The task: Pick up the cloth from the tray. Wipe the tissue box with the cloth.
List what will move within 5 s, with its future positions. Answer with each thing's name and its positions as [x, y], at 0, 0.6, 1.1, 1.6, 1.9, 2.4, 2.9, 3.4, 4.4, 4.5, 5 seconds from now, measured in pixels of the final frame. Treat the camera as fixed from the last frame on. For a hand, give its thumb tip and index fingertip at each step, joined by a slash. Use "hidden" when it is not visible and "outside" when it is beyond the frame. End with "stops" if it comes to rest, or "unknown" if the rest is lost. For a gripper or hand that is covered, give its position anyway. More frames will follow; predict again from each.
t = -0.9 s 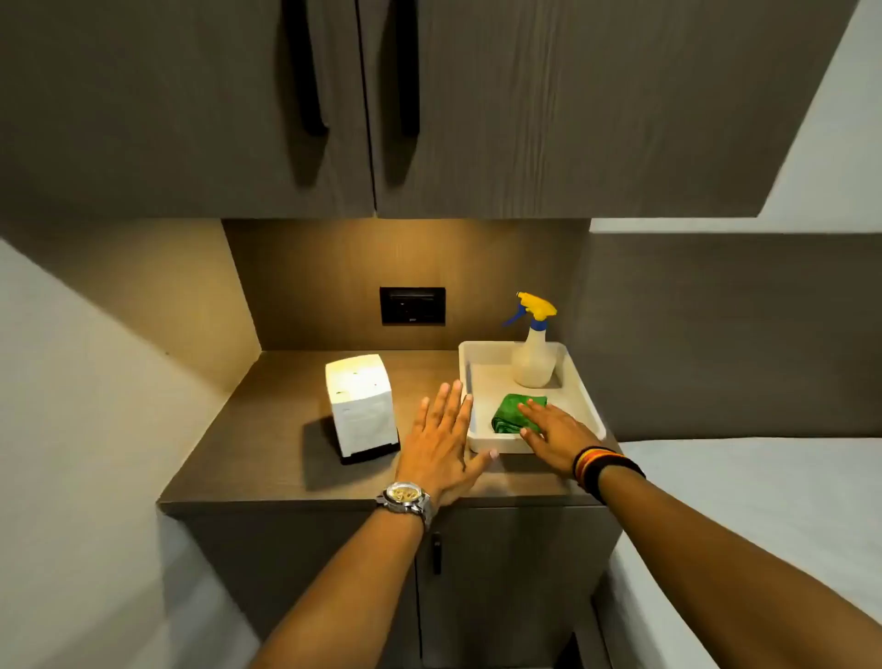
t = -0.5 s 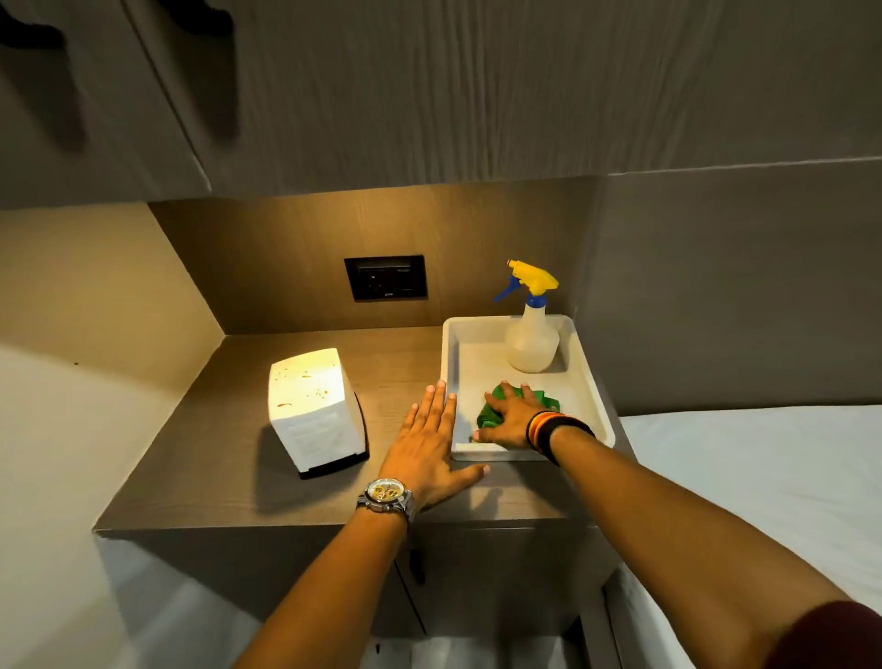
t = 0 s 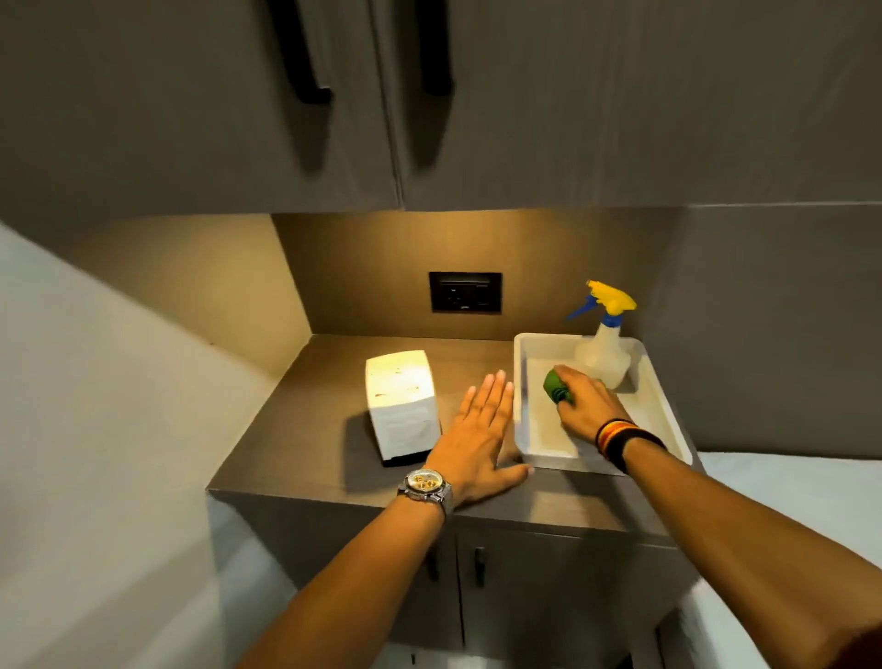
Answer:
green cloth: [558, 386] [387, 372] [399, 379] [412, 370] [391, 362] [405, 356] [409, 397] [489, 409] [441, 388] [437, 398] [428, 423]
left hand: [534, 464]/[510, 381] [442, 454]/[365, 410] [444, 422]/[381, 391] [448, 426]/[370, 387] [448, 422]/[368, 384] [446, 422]/[368, 382] [441, 426]/[372, 381] [392, 416]/[352, 343] [419, 376]/[423, 351] stops
right hand: [567, 406]/[557, 371] [390, 393]/[379, 354] [384, 406]/[378, 362] [411, 382]/[400, 352] [377, 379]/[367, 359] [406, 362]/[389, 348] [422, 398]/[394, 402] [503, 378]/[491, 383] [444, 395]/[447, 361] [433, 419]/[447, 372] [412, 454]/[450, 402]

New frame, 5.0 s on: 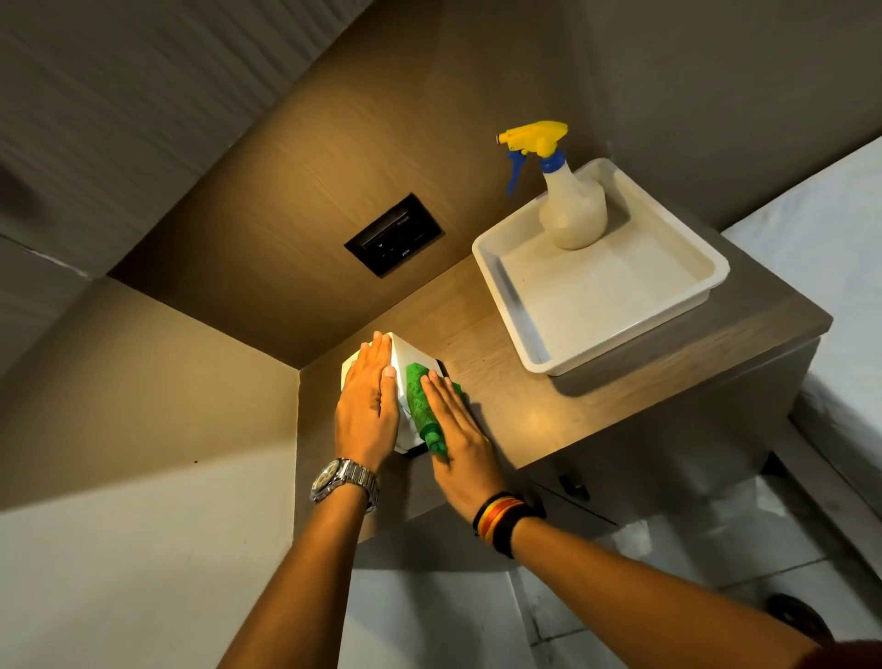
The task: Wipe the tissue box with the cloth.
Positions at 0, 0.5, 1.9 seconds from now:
green cloth: [427, 407] [415, 381] [447, 417]
right hand: [434, 443]/[432, 374] [429, 417]/[414, 353] [480, 434]/[428, 383]

